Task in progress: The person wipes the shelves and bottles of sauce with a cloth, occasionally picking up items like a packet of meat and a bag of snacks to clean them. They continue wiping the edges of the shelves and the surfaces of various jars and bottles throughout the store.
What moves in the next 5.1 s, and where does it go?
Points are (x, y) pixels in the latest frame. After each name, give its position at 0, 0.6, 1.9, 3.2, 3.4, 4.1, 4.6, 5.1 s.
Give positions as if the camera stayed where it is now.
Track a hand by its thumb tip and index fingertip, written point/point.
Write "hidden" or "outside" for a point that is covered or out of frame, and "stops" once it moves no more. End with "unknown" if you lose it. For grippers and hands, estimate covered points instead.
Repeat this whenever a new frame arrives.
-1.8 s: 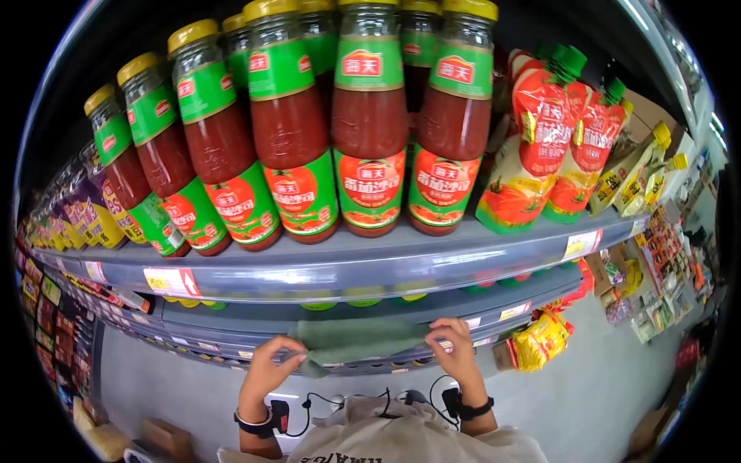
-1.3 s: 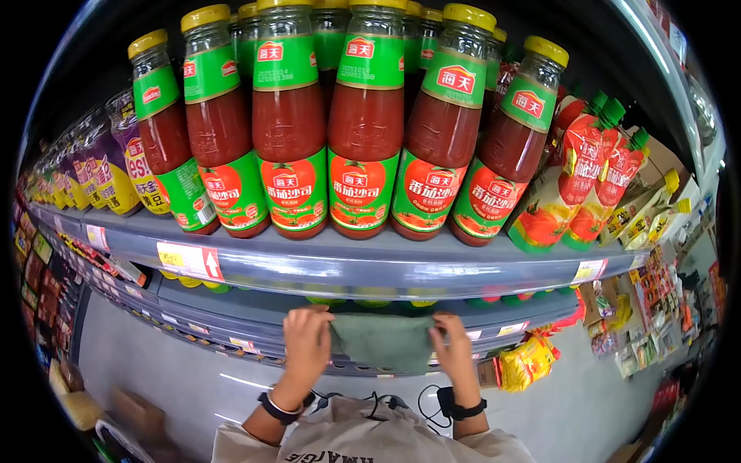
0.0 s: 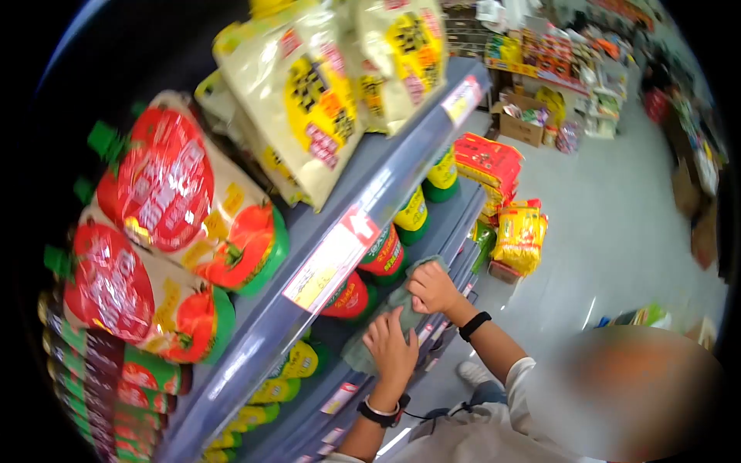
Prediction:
green cleaning cloth: (394, 310) (364, 355) (287, 428) (318, 409) (312, 415) (283, 446) (263, 460) outside
left hand: (411, 332)/(397, 307) (374, 361)/(363, 354) (307, 428)/(295, 426) (322, 412)/(311, 410) (316, 417)/(306, 416) (271, 442)/(271, 448) (250, 460)/outside outside
right hand: (409, 301)/(409, 290) (375, 333)/(380, 329) (322, 425)/(302, 417) (210, 381)/(179, 352) (214, 372)/(191, 352) (335, 409)/(325, 413) (391, 350)/(387, 348) (384, 351)/(386, 353)

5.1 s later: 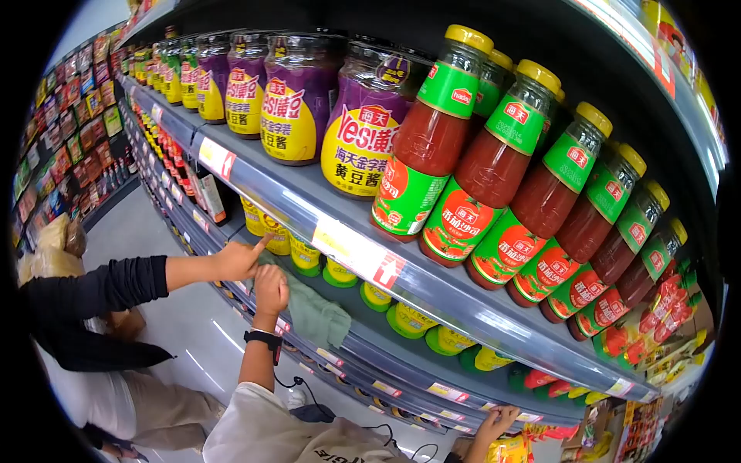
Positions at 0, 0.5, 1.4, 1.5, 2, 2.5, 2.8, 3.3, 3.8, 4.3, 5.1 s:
green cleaning cloth: (307, 307) (303, 304) (294, 298) (302, 300) (338, 324) (255, 266) (252, 264) (278, 283) (344, 328) (341, 319) (381, 354)
left hand: (284, 282)/(281, 282) (280, 280)/(278, 282) (274, 276)/(248, 264) (283, 281)/(254, 275) (327, 311)/(290, 300) (231, 241)/(213, 248) (229, 239)/(210, 243) (256, 266)/(232, 256) (328, 319)/(296, 304) (328, 317)/(295, 301) (372, 380)/(386, 362)
right hand: (496, 412)/(496, 414) (499, 412)/(497, 413) (454, 379)/(460, 366) (440, 370)/(452, 355) (439, 366)/(449, 355) (435, 368)/(438, 363) (434, 368)/(437, 363) (434, 369)/(437, 362) (433, 371)/(433, 364) (357, 361)/(362, 337) (396, 374)/(415, 357)

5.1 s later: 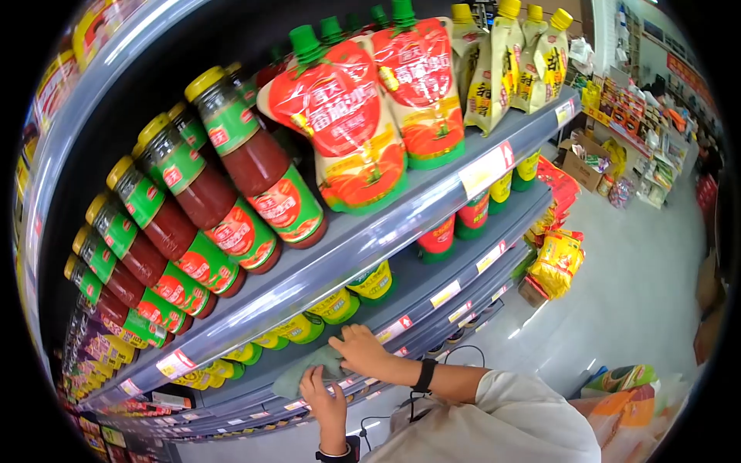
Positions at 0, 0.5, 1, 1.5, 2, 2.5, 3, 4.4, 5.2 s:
green cleaning cloth: (310, 368) (360, 339) (477, 259) (445, 286) (381, 327) (308, 368) (284, 378) (437, 292) (448, 281)
left hand: (332, 386)/(319, 369) (381, 358)/(371, 341) (484, 279)/(482, 262) (459, 293)/(457, 284) (398, 330)/(397, 328) (317, 373)/(315, 372) (291, 384)/(291, 382) (442, 308)/(436, 295) (450, 304)/(445, 292)
right hand: (341, 364)/(332, 343) (391, 337)/(392, 316) (500, 259)/(498, 239) (475, 277)/(465, 253) (415, 316)/(402, 296) (335, 365)/(323, 348) (313, 380)/(304, 360) (439, 321)/(449, 290) (443, 319)/(461, 284)

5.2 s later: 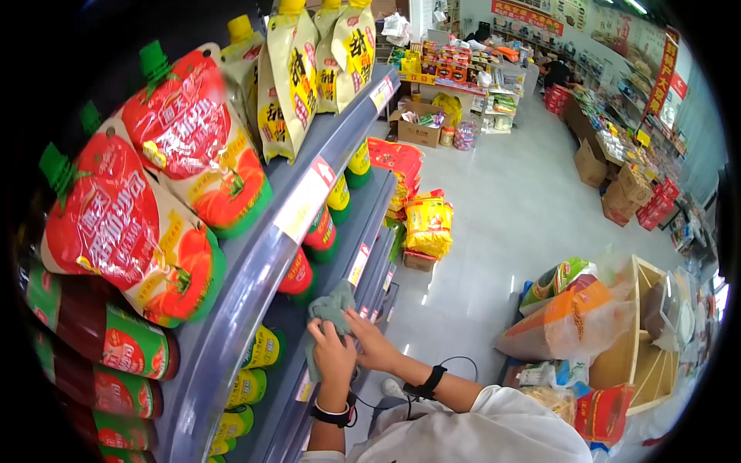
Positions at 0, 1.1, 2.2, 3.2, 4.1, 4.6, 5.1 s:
green cleaning cloth: (330, 315) (304, 372) outside hidden hidden hidden hidden
left hand: (345, 334)/(333, 327) (332, 370)/(315, 361) outside unknown
right hand: (349, 349)/(344, 311) (342, 385)/(315, 361) outside unknown

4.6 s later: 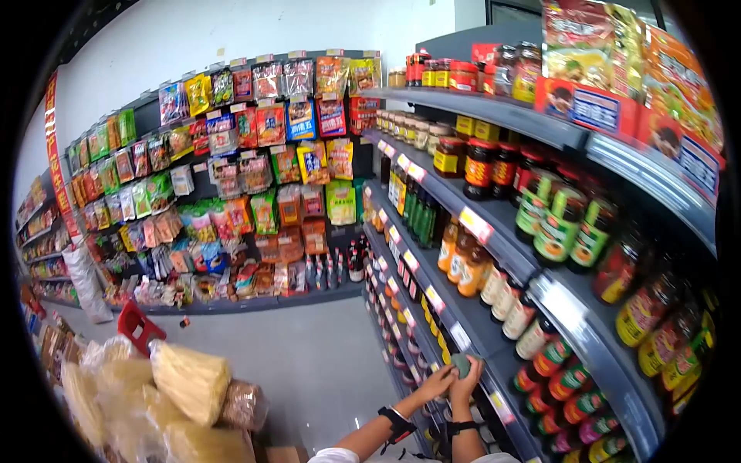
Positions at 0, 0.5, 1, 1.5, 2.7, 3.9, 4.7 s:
green cleaning cloth: (461, 365) (427, 301) (404, 241) (383, 229) (383, 204) (449, 301) (509, 428)
left hand: (456, 373)/(455, 367) (421, 313)/(422, 306) (386, 261)/(389, 261) (374, 243)/(375, 243) (374, 207)/(384, 203) (432, 306)/(438, 298) (481, 431)/(485, 432)
right hand: (454, 368)/(466, 358) (423, 304)/(432, 296) (393, 245)/(397, 236) (380, 222)/(386, 214) (375, 214)/(380, 213) (432, 311)/(444, 303) (489, 428)/(498, 433)

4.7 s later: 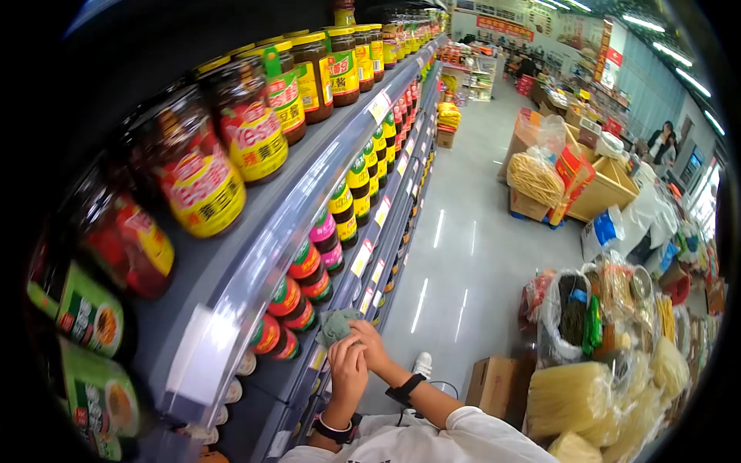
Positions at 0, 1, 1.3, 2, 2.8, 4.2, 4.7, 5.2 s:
green cleaning cloth: (338, 326) (406, 170) (416, 136) (429, 94) (433, 81) (438, 63) (438, 63) (435, 72)
left hand: (363, 352)/(363, 348) (418, 178)/(410, 180) (425, 142)/(418, 145) (438, 98)/(433, 95) (439, 86)/(432, 79) (446, 65)/(441, 61) (444, 64)/(441, 61) (442, 76)/(437, 70)
right hand: (347, 345)/(346, 332) (414, 180)/(405, 166) (423, 144)/(415, 134) (434, 104)/(427, 94) (436, 87)/(433, 82) (441, 69)/(438, 66) (437, 69)/(436, 66) (436, 77)/(434, 74)

